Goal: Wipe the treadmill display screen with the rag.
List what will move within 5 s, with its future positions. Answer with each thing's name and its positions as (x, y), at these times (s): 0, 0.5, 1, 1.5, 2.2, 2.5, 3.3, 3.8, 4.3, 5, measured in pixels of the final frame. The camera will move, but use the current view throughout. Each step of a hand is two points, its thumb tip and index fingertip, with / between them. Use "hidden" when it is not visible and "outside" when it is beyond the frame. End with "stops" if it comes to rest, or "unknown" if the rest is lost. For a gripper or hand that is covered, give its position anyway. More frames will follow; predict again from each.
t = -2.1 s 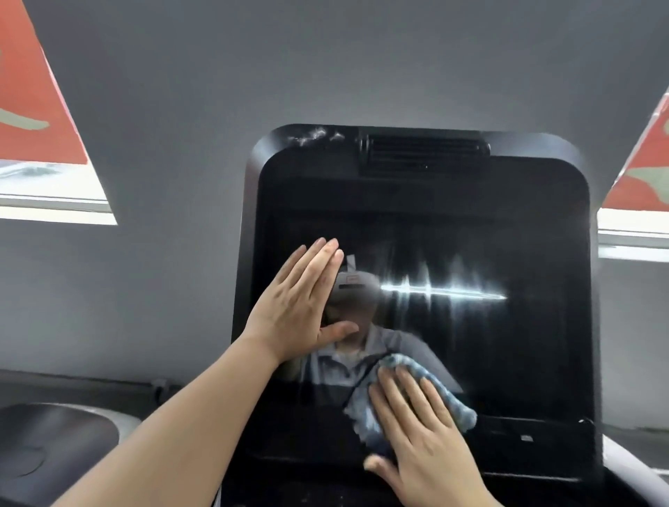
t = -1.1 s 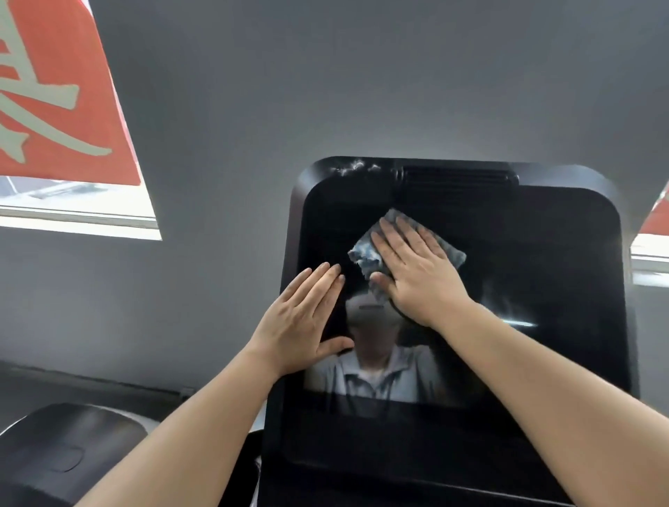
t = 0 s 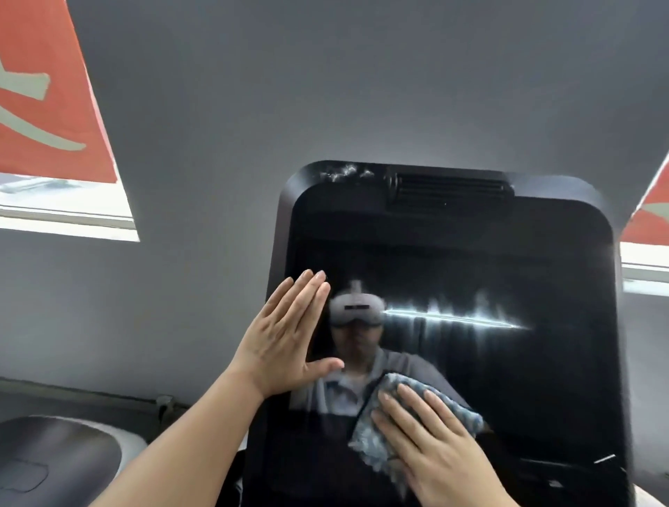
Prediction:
blue patterned rag: (408, 429) (484, 316) (471, 337) (379, 184) (359, 172) (346, 183) (288, 275) (277, 280) (273, 485) outside
left hand: (343, 353)/(318, 280) (342, 353)/(322, 286) (343, 357)/(323, 291) (309, 306)/(316, 282) (326, 171)/(288, 135) (326, 168)/(290, 138) (255, 281)/(226, 235) (228, 410)/(192, 358) outside/(181, 459) outside
right hand: (396, 452)/(377, 410) (457, 322)/(475, 286) (484, 341)/(473, 318) (372, 180)/(370, 158) (331, 175)/(327, 155) (351, 176)/(346, 143) (270, 318)/(264, 309) (267, 298)/(273, 281) outside/(256, 499) outside

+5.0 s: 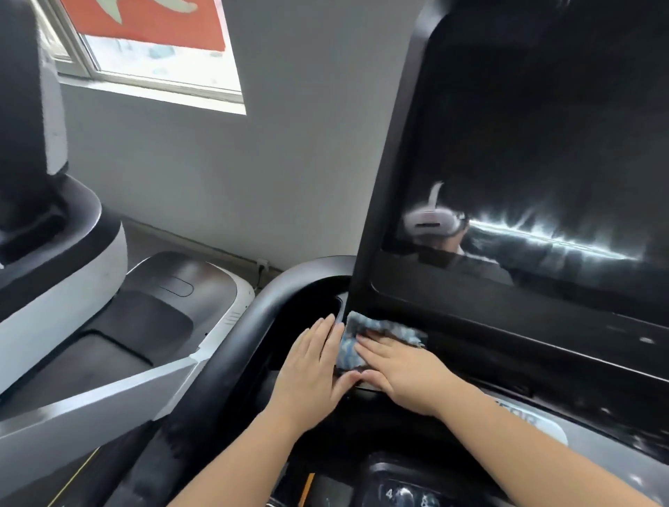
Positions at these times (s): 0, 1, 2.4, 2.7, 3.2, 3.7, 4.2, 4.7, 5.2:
blue patterned rag: (374, 340) (497, 373) (618, 426) (535, 396) (592, 416) (557, 403) (596, 421) (547, 404) (663, 451)
left hand: (355, 368)/(336, 324) (489, 319)/(520, 283) (491, 316)/(521, 282) stops
right hand: (365, 377)/(354, 337) (498, 410)/(470, 359) (629, 499)/(587, 415) (534, 459)/(500, 382) (593, 476)/(566, 401) (556, 467)/(528, 388) (593, 456)/(563, 403) (540, 452)/(523, 389) (648, 493)/(637, 438)

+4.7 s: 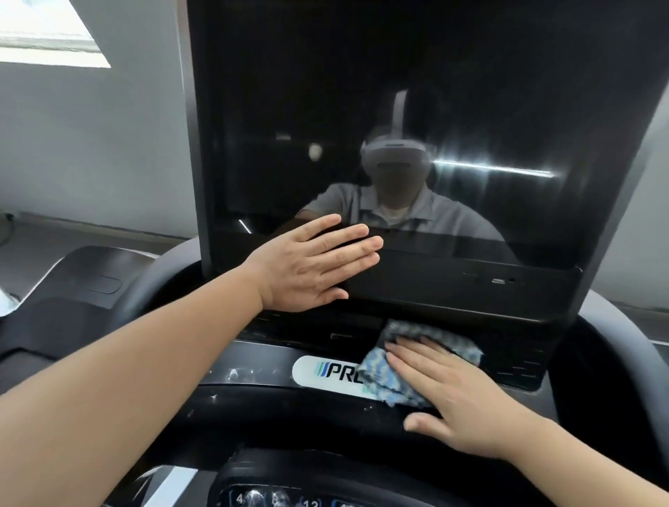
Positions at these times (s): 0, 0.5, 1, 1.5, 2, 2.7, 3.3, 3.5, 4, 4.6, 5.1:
blue patterned rag: (413, 363) (523, 384) (521, 432) (454, 411) (242, 377) (306, 388) (181, 386) (220, 387) (185, 390) (308, 398) (258, 394)
left hand: (348, 280)/(374, 240) (348, 279)/(372, 238) (349, 279)/(373, 239) (349, 282)/(375, 243) (346, 287)/(374, 247) (266, 263)/(284, 212) (267, 258)/(287, 212) (266, 258)/(286, 212) stops
right hand: (401, 416)/(393, 350) (505, 429)/(504, 374) (492, 476)/(495, 411) (441, 420)/(430, 372) (223, 390)/(225, 354) (294, 400)/(290, 357) (165, 391)/(171, 364) (214, 396)/(211, 370) (164, 400)/(169, 375) (309, 407)/(280, 381) (248, 410)/(233, 384)

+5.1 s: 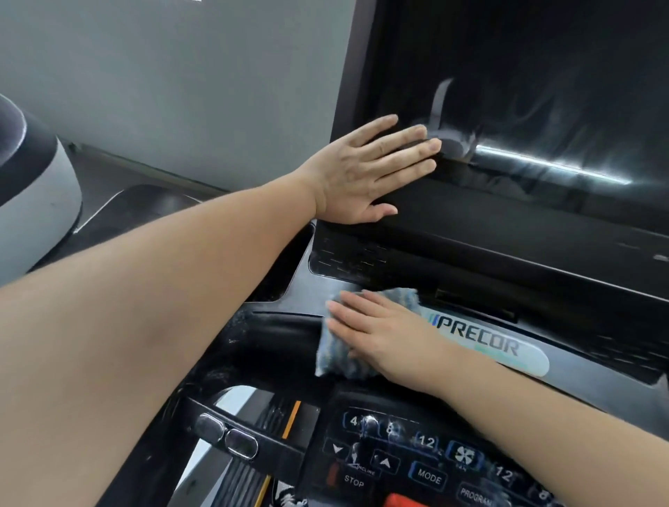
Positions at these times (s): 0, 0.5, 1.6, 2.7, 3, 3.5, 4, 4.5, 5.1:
blue patterned rag: (361, 332) (401, 336) (668, 472) outside (622, 428) (473, 357) (448, 338) (284, 319) (252, 322)
left hand: (395, 199)/(429, 149) (380, 253)/(393, 197) (553, 430)/(584, 375) (621, 442)/(623, 381) (563, 409)/(558, 349) (480, 338)/(476, 287) (487, 389)/(501, 328) (318, 326)/(311, 281) (285, 316)/(271, 278)
right hand: (351, 345)/(335, 319) (390, 361)/(375, 323) (642, 485)/(668, 426) outside (607, 434)/(600, 391) (462, 351)/(451, 299) (547, 372)/(531, 338) (362, 341)/(357, 306) (360, 341)/(358, 304)

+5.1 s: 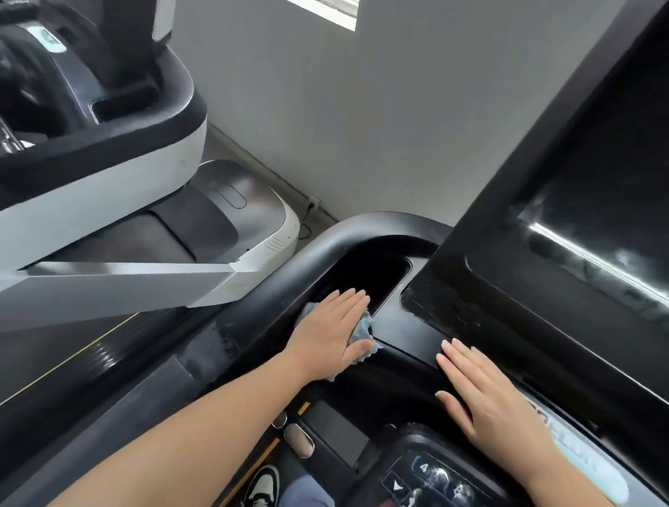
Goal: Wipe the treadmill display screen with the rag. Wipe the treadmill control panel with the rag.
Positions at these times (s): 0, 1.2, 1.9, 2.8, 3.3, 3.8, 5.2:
blue patterned rag: (337, 332) (443, 381) outside outside outside outside outside
left hand: (372, 340)/(363, 298) (457, 356)/(446, 307) (566, 418)/(540, 354) outside outside outside outside/(448, 439)
right hand: (440, 392)/(443, 356) (472, 421)/(457, 364) outside/(493, 467) outside outside outside outside

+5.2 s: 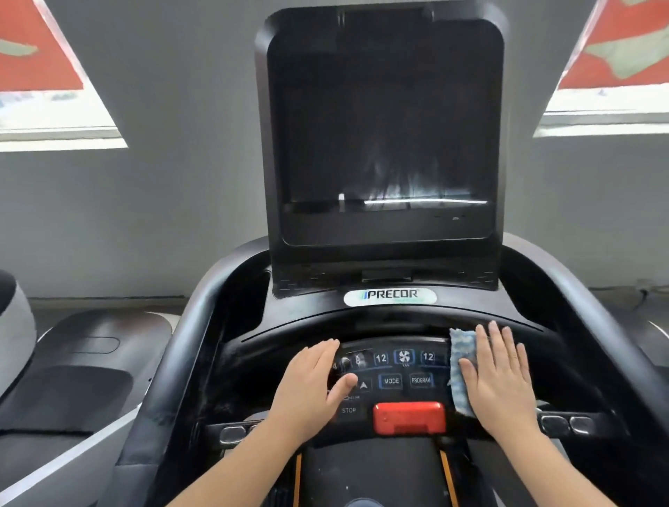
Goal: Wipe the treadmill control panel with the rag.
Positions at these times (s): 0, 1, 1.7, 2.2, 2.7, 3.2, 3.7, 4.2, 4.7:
blue patterned rag: (476, 371) (438, 366) (355, 380) (340, 385) (359, 371) (353, 396) (346, 410) (340, 404) (350, 375)
left hand: (354, 374)/(335, 341) (354, 371)/(335, 338) (332, 374)/(301, 330) (310, 398)/(277, 356) (391, 370)/(363, 333) (372, 427)/(373, 380) (364, 444)/(365, 395) (360, 434)/(354, 381) (370, 406)/(367, 361)
right hand: (469, 354)/(484, 337) (415, 352)/(426, 325) (317, 387)/(306, 339) (298, 392)/(303, 351) (408, 325)/(418, 301) (442, 334)/(456, 321) (443, 334)/(456, 323) (444, 333)/(457, 324) (449, 335)/(455, 311)

